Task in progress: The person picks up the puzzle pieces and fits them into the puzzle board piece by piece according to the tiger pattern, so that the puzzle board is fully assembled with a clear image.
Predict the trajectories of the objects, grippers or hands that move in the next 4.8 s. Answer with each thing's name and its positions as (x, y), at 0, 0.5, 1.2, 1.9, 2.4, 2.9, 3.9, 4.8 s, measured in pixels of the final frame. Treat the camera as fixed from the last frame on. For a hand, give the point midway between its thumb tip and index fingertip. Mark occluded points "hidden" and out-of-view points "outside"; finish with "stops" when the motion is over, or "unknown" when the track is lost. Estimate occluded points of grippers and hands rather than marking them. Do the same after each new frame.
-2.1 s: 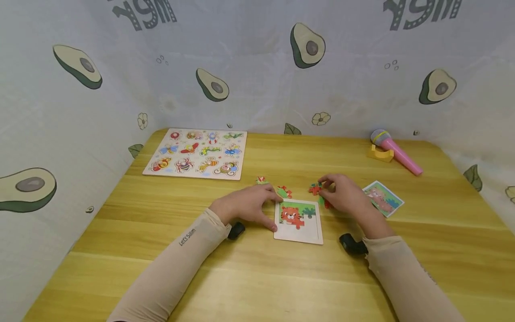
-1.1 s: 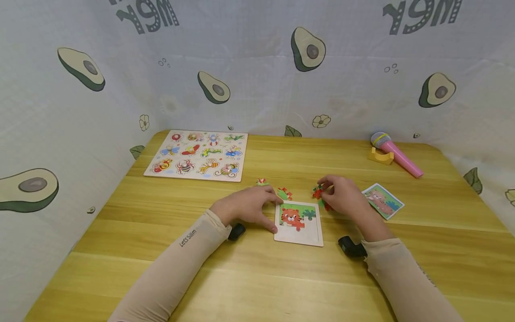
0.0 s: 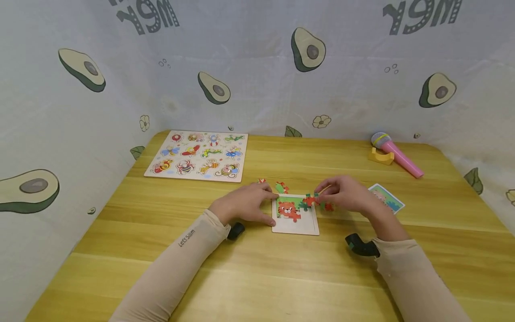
orange and dark green jigsaw piece: (310, 200) (305, 211) stops
right hand: (326, 198) (321, 208) (318, 211) (318, 214) (317, 214) (313, 212) stops

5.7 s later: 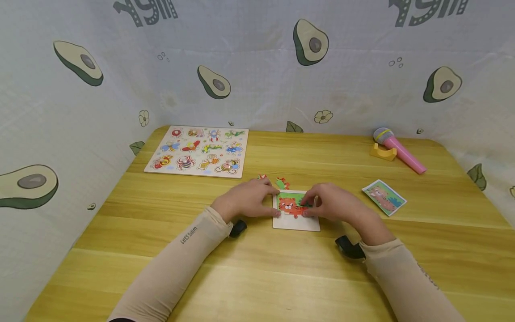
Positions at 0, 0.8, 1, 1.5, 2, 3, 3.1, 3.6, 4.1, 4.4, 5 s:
right hand: (312, 212) (313, 211) (313, 212) (315, 210) (317, 212) (318, 208) (319, 205) (318, 202) stops

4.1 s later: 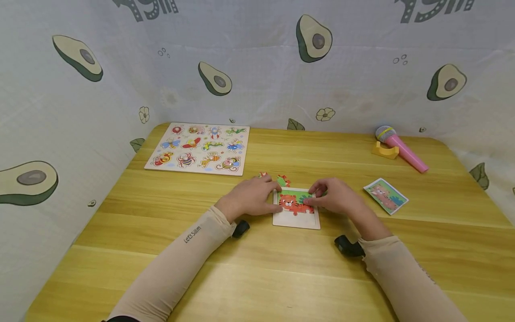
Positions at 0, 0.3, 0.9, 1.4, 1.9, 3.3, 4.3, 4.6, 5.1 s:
green, white and orange jigsaw piece: (264, 174) (264, 174) (264, 174) (264, 174) (264, 177) (279, 208) (282, 215) stops
left hand: (292, 202) (292, 202) (291, 202) (288, 197) (271, 181) (292, 209) (290, 217) stops

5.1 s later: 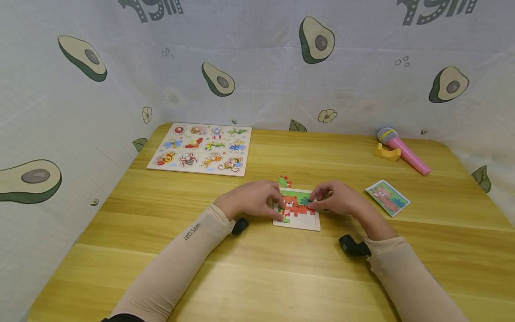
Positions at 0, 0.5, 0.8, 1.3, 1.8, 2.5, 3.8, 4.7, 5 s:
left hand: (293, 218) (293, 217) (292, 217) (292, 217) (292, 217) (292, 217) (296, 208) stops

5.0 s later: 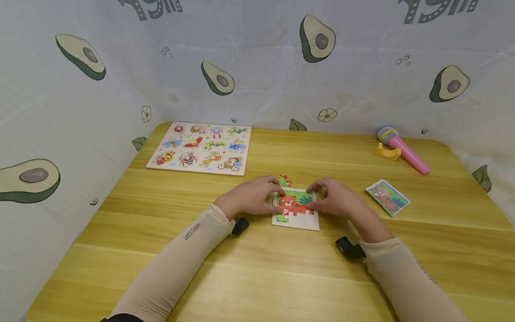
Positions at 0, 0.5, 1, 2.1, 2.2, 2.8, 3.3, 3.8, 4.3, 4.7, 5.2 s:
right hand: (317, 201) (316, 200) (315, 200) (318, 201) (318, 202) (337, 199) (341, 210) stops

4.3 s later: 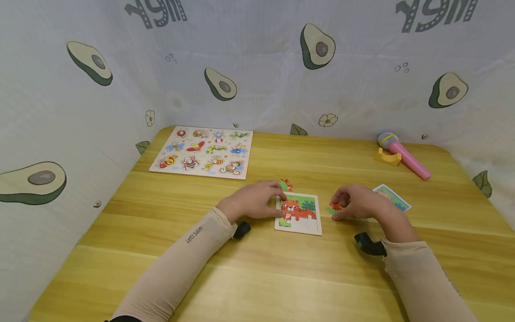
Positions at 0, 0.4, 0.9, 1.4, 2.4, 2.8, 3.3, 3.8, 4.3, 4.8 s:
orange and green corner jigsaw piece: (335, 208) (332, 210) (334, 208) (320, 214) (312, 223) stops
left hand: (295, 210) (295, 210) (296, 210) (296, 210) (295, 209) (295, 209) (295, 209) (295, 210) (295, 209) (292, 186)
right hand: (343, 213) (343, 214) (344, 212) (331, 217) (321, 226) (322, 225) (322, 223) (321, 220) (321, 216) (320, 215)

